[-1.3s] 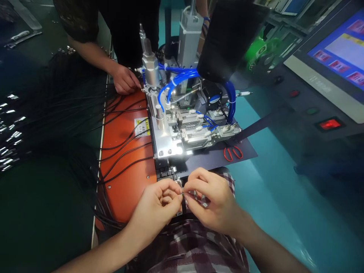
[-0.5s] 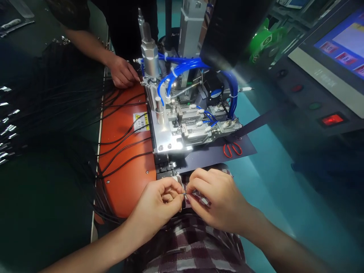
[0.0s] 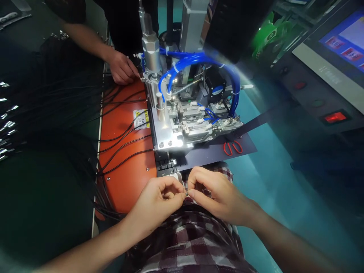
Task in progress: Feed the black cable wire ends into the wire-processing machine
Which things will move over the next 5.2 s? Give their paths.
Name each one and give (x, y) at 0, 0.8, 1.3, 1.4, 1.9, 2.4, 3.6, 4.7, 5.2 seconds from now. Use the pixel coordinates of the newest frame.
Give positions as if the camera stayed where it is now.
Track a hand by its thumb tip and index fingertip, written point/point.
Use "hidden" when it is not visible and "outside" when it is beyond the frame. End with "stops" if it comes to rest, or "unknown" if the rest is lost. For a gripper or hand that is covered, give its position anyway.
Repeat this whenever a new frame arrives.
black cable with stripped wire ends: (186, 193) (183, 185) stops
left hand: (187, 194)/(185, 199) (186, 186)/(181, 192) (185, 186)/(180, 193) (185, 185)/(181, 192) (182, 181)/(179, 190) (183, 181)/(179, 189) (185, 186)/(179, 191) (186, 184)/(180, 191) (185, 182)/(178, 188)
right hand: (194, 190)/(195, 196) (184, 188)/(187, 190) (183, 186)/(187, 188) (183, 185)/(187, 188) (186, 183)/(187, 187) (185, 186)/(187, 187) (185, 187)/(188, 193) (189, 180)/(191, 187) (182, 184)/(186, 188)

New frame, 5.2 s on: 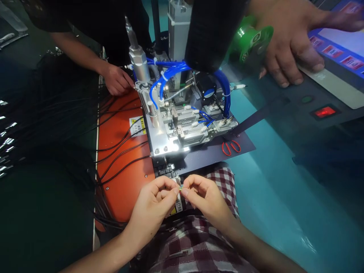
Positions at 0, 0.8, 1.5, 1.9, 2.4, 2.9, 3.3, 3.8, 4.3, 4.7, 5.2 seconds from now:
black cable with stripped wire ends: (180, 189) (179, 189) (179, 187) (180, 186) (172, 179) (168, 173) (169, 172) stops
left hand: (183, 187)/(177, 194) (181, 186)/(177, 193) (181, 185)/(176, 194) (180, 189)/(179, 194) (170, 184)/(173, 183) (162, 178)/(170, 174) (161, 180)/(171, 173) (159, 176)/(169, 170) stops
right hand: (180, 189)/(185, 193) (179, 190)/(184, 194) (180, 188)/(179, 188) (183, 183)/(184, 191) (184, 172)/(188, 179) (176, 165)/(181, 172) (176, 164)/(179, 172) (173, 163)/(178, 169) stops

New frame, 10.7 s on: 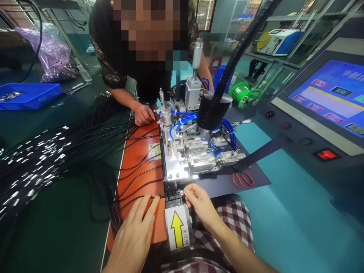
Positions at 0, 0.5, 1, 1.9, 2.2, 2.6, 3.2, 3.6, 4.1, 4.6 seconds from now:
black cable with stripped wire ends: hidden hidden hidden (184, 209) (184, 204) (184, 201) (184, 202) (183, 205) (186, 206) (188, 214)
left hand: (148, 219)/(158, 199) (148, 217)/(158, 198) (134, 252)/(136, 261) (185, 210)/(187, 219) (184, 206)/(187, 211) (182, 204)/(185, 214) (186, 203)/(188, 200) (186, 197)/(184, 202) (188, 202)/(185, 209) (191, 212)/(187, 219)
right hand: (184, 187)/(186, 196) (203, 191)/(201, 199) (210, 196)/(210, 202) (195, 199)/(192, 201) (198, 197)/(196, 201) (192, 198)/(192, 201) (185, 208)/(187, 214) (184, 208)/(185, 217) (188, 202)/(191, 209) (189, 207)/(192, 214)

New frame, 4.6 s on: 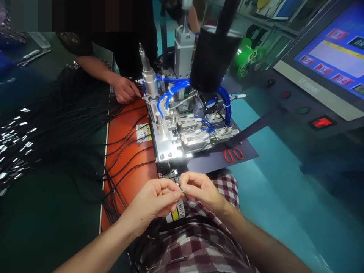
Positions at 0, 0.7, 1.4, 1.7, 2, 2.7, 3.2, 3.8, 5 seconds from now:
black cable with stripped wire ends: (181, 193) (180, 190) (179, 189) (179, 189) (179, 189) (178, 188) (173, 177) (174, 172) (174, 173)
left hand: (184, 191)/(181, 197) (183, 189)/(180, 193) (181, 189)/(179, 192) (181, 187)/(178, 192) (181, 186)/(178, 191) (182, 188)/(179, 189) (170, 179)/(174, 179) (166, 178)/(174, 174) (165, 179)/(173, 173)
right hand: (182, 186)/(185, 191) (185, 188)/(187, 193) (180, 189)/(183, 190) (180, 189)/(183, 190) (179, 190)/(183, 191) (182, 186)/(184, 193) (181, 174)/(184, 179) (178, 169)/(181, 174) (180, 169)/(181, 173)

